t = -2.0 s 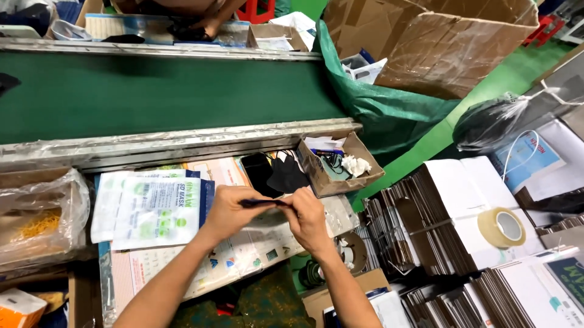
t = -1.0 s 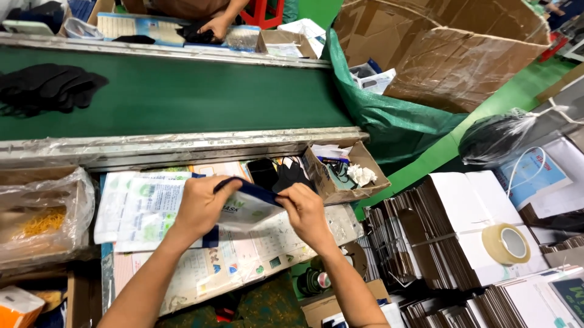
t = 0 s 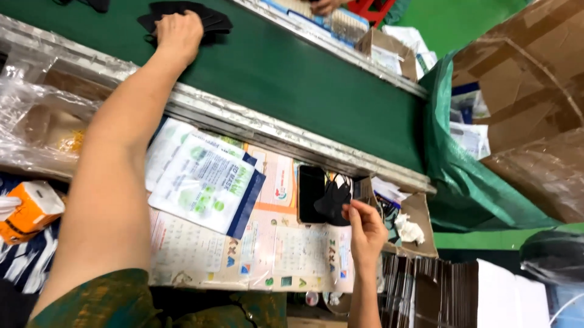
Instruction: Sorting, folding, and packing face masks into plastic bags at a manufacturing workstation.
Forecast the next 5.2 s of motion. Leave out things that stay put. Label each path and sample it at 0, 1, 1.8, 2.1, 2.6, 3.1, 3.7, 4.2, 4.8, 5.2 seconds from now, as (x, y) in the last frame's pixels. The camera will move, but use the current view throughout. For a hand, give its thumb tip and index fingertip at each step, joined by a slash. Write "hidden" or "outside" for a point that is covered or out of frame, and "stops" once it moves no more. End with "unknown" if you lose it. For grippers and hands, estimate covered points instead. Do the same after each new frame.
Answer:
stack of black face masks: (193, 22) (308, 267) (276, 286) (275, 283) (269, 275) (276, 279) (288, 264) (306, 248) (276, 271) hidden
white and blue plastic mask bag: (206, 182) (206, 182) (206, 182) (206, 182) (206, 182) (206, 182) (200, 204) (253, 217) (253, 250) (287, 279)
left hand: (189, 34)/(185, 12) (267, 263)/(272, 223) (262, 277)/(262, 222) (258, 278)/(252, 215) (269, 280)/(260, 220) (266, 266)/(279, 237) (232, 225)/(232, 216) (244, 208)/(254, 202) (265, 266)/(280, 232) (282, 275)/(291, 253)
right hand: (354, 210)/(354, 202) (319, 241)/(329, 227) (258, 281)/(279, 252) (271, 281)/(283, 251) (252, 269)/(263, 248) (262, 266)/(263, 256) (273, 254)/(277, 238) (268, 234)/(278, 225) (252, 271)/(254, 252) (279, 282)/(280, 274)

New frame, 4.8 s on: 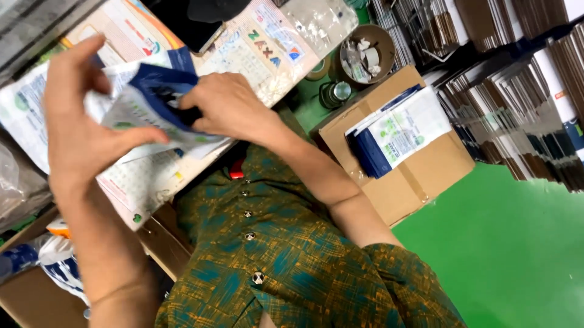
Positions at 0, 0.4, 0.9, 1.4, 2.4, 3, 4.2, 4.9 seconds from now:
white and blue plastic mask bag: (155, 109) (190, 109) (212, 97) (146, 116) (161, 116) outside hidden hidden
white and blue plastic mask bag: (155, 64) (155, 64) (155, 64) (155, 64) (155, 64) (155, 64) (56, 111) (33, 124)
left hand: (173, 114)/(146, 68) (201, 107)/(192, 77) (231, 77)/(222, 66) (164, 66)/(167, 59) (173, 62)/(189, 77) (185, 68)/(138, 27) (121, 47)/(68, 27) outside
right hand: (197, 124)/(182, 107) (223, 114)/(215, 106) (251, 72)/(257, 70) (219, 64)/(225, 56) (249, 65)/(240, 56) outside (231, 69)/(225, 69) (229, 79)/(226, 78)

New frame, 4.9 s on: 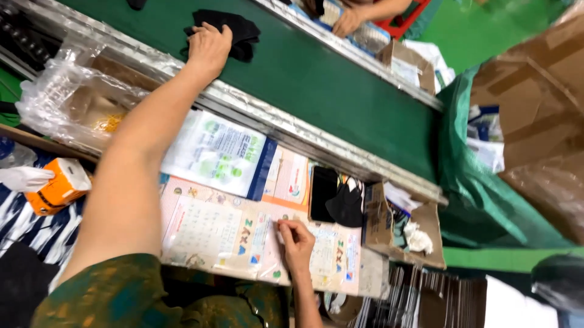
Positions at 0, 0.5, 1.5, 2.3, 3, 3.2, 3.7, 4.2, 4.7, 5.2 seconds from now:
stack of black face masks: (228, 33) (302, 204) (274, 243) (274, 239) (313, 224) (313, 221) (307, 214) (318, 250) hidden hidden
white and blue plastic mask bag: (222, 155) (222, 155) (222, 155) (222, 155) (207, 158) (235, 174) (244, 190) (292, 247) (288, 263) (314, 268)
left hand: (218, 47)/(218, 27) (284, 208)/(290, 183) (271, 255)/(273, 200) (271, 257)/(271, 200) (247, 169)/(239, 160) (261, 197)/(265, 186) (278, 198)/(275, 196) (301, 237)/(318, 209) (297, 254)/(311, 234) (315, 257)/(316, 253)
right hand: (283, 226)/(281, 223) (312, 195)/(316, 168) (268, 255)/(294, 220) (261, 247)/(273, 234) (295, 227)/(309, 216) (299, 225)/(313, 213) (289, 212)/(298, 204) (310, 245)/(314, 234) (308, 254)/(308, 243) (323, 263)/(330, 261)

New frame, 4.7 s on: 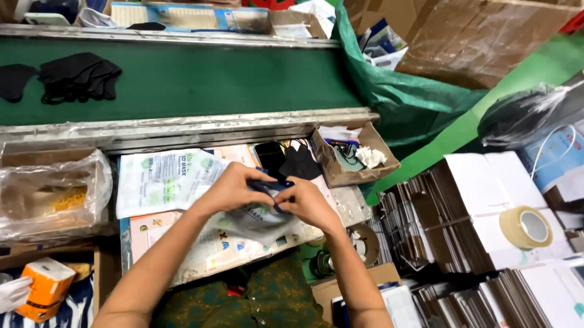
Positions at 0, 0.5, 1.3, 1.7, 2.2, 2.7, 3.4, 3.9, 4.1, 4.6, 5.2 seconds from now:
white and blue plastic mask bag: (258, 211) (270, 200) (251, 211) (259, 116) hidden hidden (360, 33) stops
stack of black face masks: (14, 81) (14, 81) (14, 81) (14, 81) (14, 81) (14, 81) (14, 81) (14, 81) (14, 81) (14, 81) (130, 77)
white and blue plastic mask bag: (203, 180) (203, 180) (203, 180) (203, 180) (175, 190) (172, 190) (173, 187) (179, 191) stops
left hand: (267, 204)/(270, 184) (276, 194)/(275, 191) (248, 184)/(253, 178) (217, 153)/(194, 113) (222, 203)/(215, 182) (213, 198)/(203, 178) (191, 176)/(193, 162) (138, 106)/(122, 79) (139, 106)/(121, 79) (153, 103)/(130, 73) (128, 92)/(123, 76)
right hand: (281, 202)/(276, 194) (290, 197)/(291, 192) (285, 196)/(291, 188) (306, 120)/(299, 130) (285, 155)/(284, 150) (270, 180)/(277, 167) (278, 179)/(280, 173) (290, 176)/(291, 174) (290, 176)/(291, 175) (292, 174)/(294, 173) (291, 171)/(291, 166)

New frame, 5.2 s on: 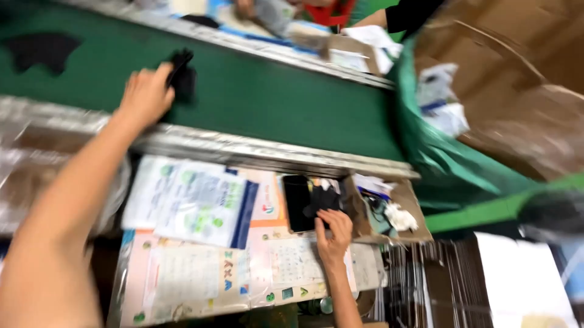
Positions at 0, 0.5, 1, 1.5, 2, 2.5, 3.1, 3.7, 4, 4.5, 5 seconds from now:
stack of black face masks: (180, 80) (298, 296) (301, 278) (279, 290) (271, 290) (274, 315) (299, 260) (303, 247) (290, 266) (304, 297) hidden
white and blue plastic mask bag: (206, 206) (206, 206) (206, 206) (206, 206) (206, 206) (206, 206) (204, 213) (216, 208) (228, 233) (276, 271) (268, 288)
left hand: (169, 87)/(169, 68) (257, 267)/(258, 222) (282, 306)/(284, 242) (276, 296)/(269, 240) (273, 291)/(259, 229) (255, 289)/(275, 276) (246, 228)/(243, 223) (248, 228)/(248, 223) (259, 235)/(258, 231) (291, 273)/(299, 246) (292, 289)/(300, 262)
right hand: (318, 219)/(320, 214) (308, 270)/(313, 233) (305, 258)/(319, 238) (271, 286)/(279, 267) (264, 283)/(274, 263) (265, 295)/(268, 273) (291, 256)/(300, 242) (293, 239)/(301, 228) (277, 247)/(288, 233) (295, 267)/(297, 264) (300, 289)/(296, 278)

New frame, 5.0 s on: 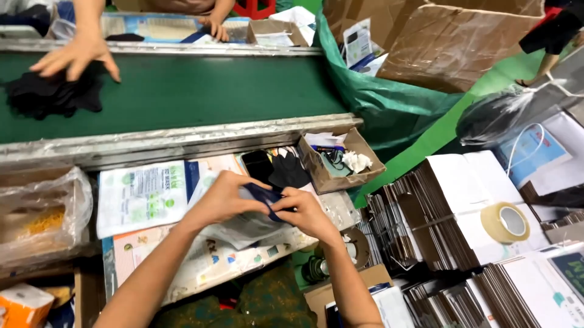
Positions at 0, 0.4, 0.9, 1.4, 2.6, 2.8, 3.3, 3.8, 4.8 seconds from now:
white and blue plastic mask bag: (248, 219) (276, 199) (256, 201) outside (361, 50) stops
white and blue plastic mask bag: (203, 193) (203, 193) (203, 193) (211, 200) (142, 201) (142, 201) (142, 203) (144, 200) (158, 196)
left hand: (266, 209)/(268, 188) (281, 198)/(277, 193) (250, 173)/(250, 177) (262, 207)/(254, 180) (193, 199)/(162, 174) (196, 200)/(166, 176) (198, 202)/(168, 178) (193, 194)/(161, 172) (122, 99)/(80, 48)
right hand: (278, 217)/(272, 209) (293, 196)/(291, 192) (284, 189)/(288, 190) (363, 62)/(344, 57) (236, 206)/(232, 203) (233, 206)/(229, 204) (232, 208)/(229, 206) (236, 207)/(232, 204) (246, 211)/(252, 214)

